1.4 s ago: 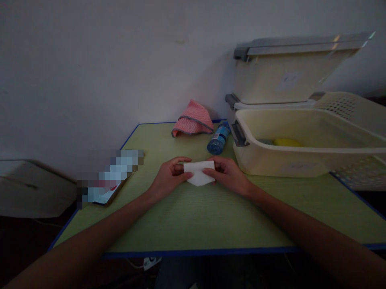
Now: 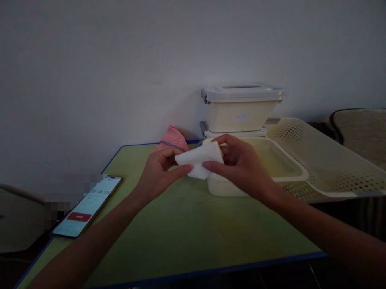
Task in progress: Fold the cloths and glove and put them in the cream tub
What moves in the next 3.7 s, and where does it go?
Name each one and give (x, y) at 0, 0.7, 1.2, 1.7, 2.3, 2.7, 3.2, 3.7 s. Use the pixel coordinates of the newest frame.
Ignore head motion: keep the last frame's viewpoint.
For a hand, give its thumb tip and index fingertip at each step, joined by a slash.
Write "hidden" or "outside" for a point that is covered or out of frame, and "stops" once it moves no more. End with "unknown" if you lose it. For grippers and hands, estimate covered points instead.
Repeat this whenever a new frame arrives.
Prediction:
white folded cloth: (199, 159) (229, 146) (228, 151) (236, 156) (241, 163) (233, 172) (224, 179) (228, 171)
left hand: (194, 167)/(188, 161) (231, 155)/(225, 142) (219, 152)/(225, 145) (217, 151)/(225, 146) (215, 157)/(227, 146) (218, 154)/(225, 135) (221, 152)/(227, 138) (222, 151)/(228, 142)
right hand: (202, 164)/(208, 151) (231, 145)/(234, 139) (231, 153)/(226, 148) (239, 151)/(229, 141) (242, 157)/(228, 151) (233, 166)/(224, 159) (227, 176)/(217, 163) (229, 168)/(218, 161)

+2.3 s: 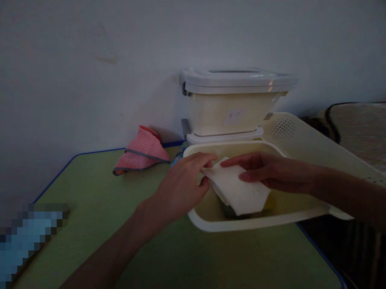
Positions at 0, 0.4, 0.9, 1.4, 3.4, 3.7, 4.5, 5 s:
white folded cloth: (237, 187) (225, 188) (214, 193) (219, 187) hidden (211, 202) stops
left hand: (200, 176)/(217, 159) (204, 173)/(213, 145) (208, 171)/(217, 148) (210, 169)/(218, 154) (213, 169)/(221, 160) (212, 168)/(221, 162) (212, 168)/(221, 164) (212, 168)/(222, 165)
right hand: (239, 179)/(218, 165) (225, 185)/(212, 171) (217, 194)/(204, 175) (220, 189)/(205, 177) unknown

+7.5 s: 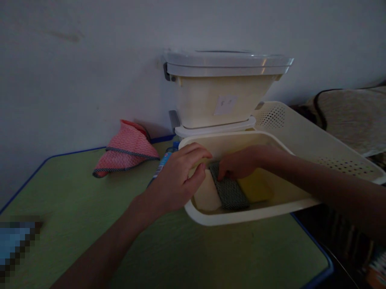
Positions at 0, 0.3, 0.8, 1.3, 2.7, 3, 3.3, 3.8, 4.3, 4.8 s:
blue-labelled dish soap bottle: (165, 161) (165, 161) (165, 161) (165, 161) (166, 167) (152, 180) (142, 193) (137, 195) (128, 203) (116, 207)
left hand: (204, 161)/(216, 161) (205, 161)/(215, 161) (203, 161)/(214, 160) (160, 130)/(150, 88) (171, 178)/(168, 164) (150, 196)/(148, 175) (138, 205)/(139, 185) (137, 224)/(131, 186) (133, 226)/(127, 207) (91, 200)/(122, 202)
right hand: (231, 174)/(220, 188) (235, 176)/(227, 189) (232, 189)/(222, 192) (283, 119)/(271, 118) unknown

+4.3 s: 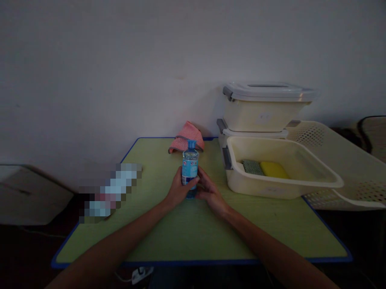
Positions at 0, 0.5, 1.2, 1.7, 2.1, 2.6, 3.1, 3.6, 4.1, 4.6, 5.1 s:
blue-labelled dish soap bottle: (191, 169) (184, 169) (182, 175) (184, 175) (182, 176) (183, 176) (184, 176) (183, 175) (186, 174) stops
left hand: (198, 177)/(192, 170) (176, 160)/(187, 167) (173, 158)/(186, 163) (177, 158)/(192, 167) (175, 158)/(188, 166) (173, 159)/(189, 166) (181, 161)/(190, 168) (174, 158)/(190, 165) (177, 160)/(189, 164) (179, 167)/(188, 164) (177, 158)/(191, 166)
right hand: (197, 196)/(194, 165) (188, 194)/(189, 166) (182, 202)/(187, 169) (180, 202)/(182, 175) (181, 201)/(182, 175) (181, 201)/(183, 176) (181, 201)/(183, 176) (181, 201)/(184, 176) (182, 199)/(190, 175) (180, 205)/(189, 171) (181, 206)/(192, 169)

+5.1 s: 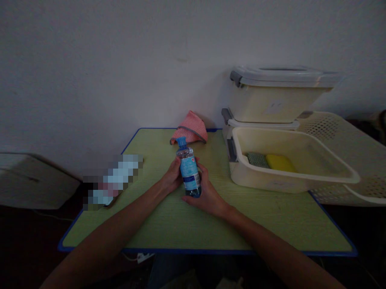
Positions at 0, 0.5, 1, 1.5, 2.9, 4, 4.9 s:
blue-labelled dish soap bottle: (189, 168) (192, 167) (194, 164) (195, 160) (286, 150) (277, 164) hidden
left hand: (179, 149)/(193, 158) (188, 161)/(197, 159) (204, 179)/(198, 161) (205, 173)/(196, 157) (265, 159)/(270, 149) (257, 173)/(260, 165) unknown
right hand: (183, 197)/(194, 160) (186, 194)/(197, 161) (187, 189)/(199, 159) (203, 191)/(197, 167) (204, 195)/(197, 177) (203, 197)/(195, 180) (203, 197)/(195, 183)

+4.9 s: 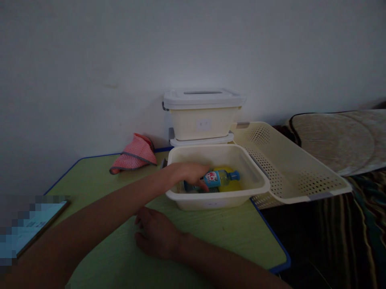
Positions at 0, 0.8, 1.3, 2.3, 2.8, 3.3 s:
white tub lid with grey handle: (203, 95) (203, 94) (203, 94) (208, 85) (224, 120) (218, 165)
right hand: (137, 236)/(131, 219) (139, 235)/(131, 215) (148, 223)/(134, 222) (250, 89)/(251, 85) (293, 155)/(305, 144) (268, 198)/(277, 186)

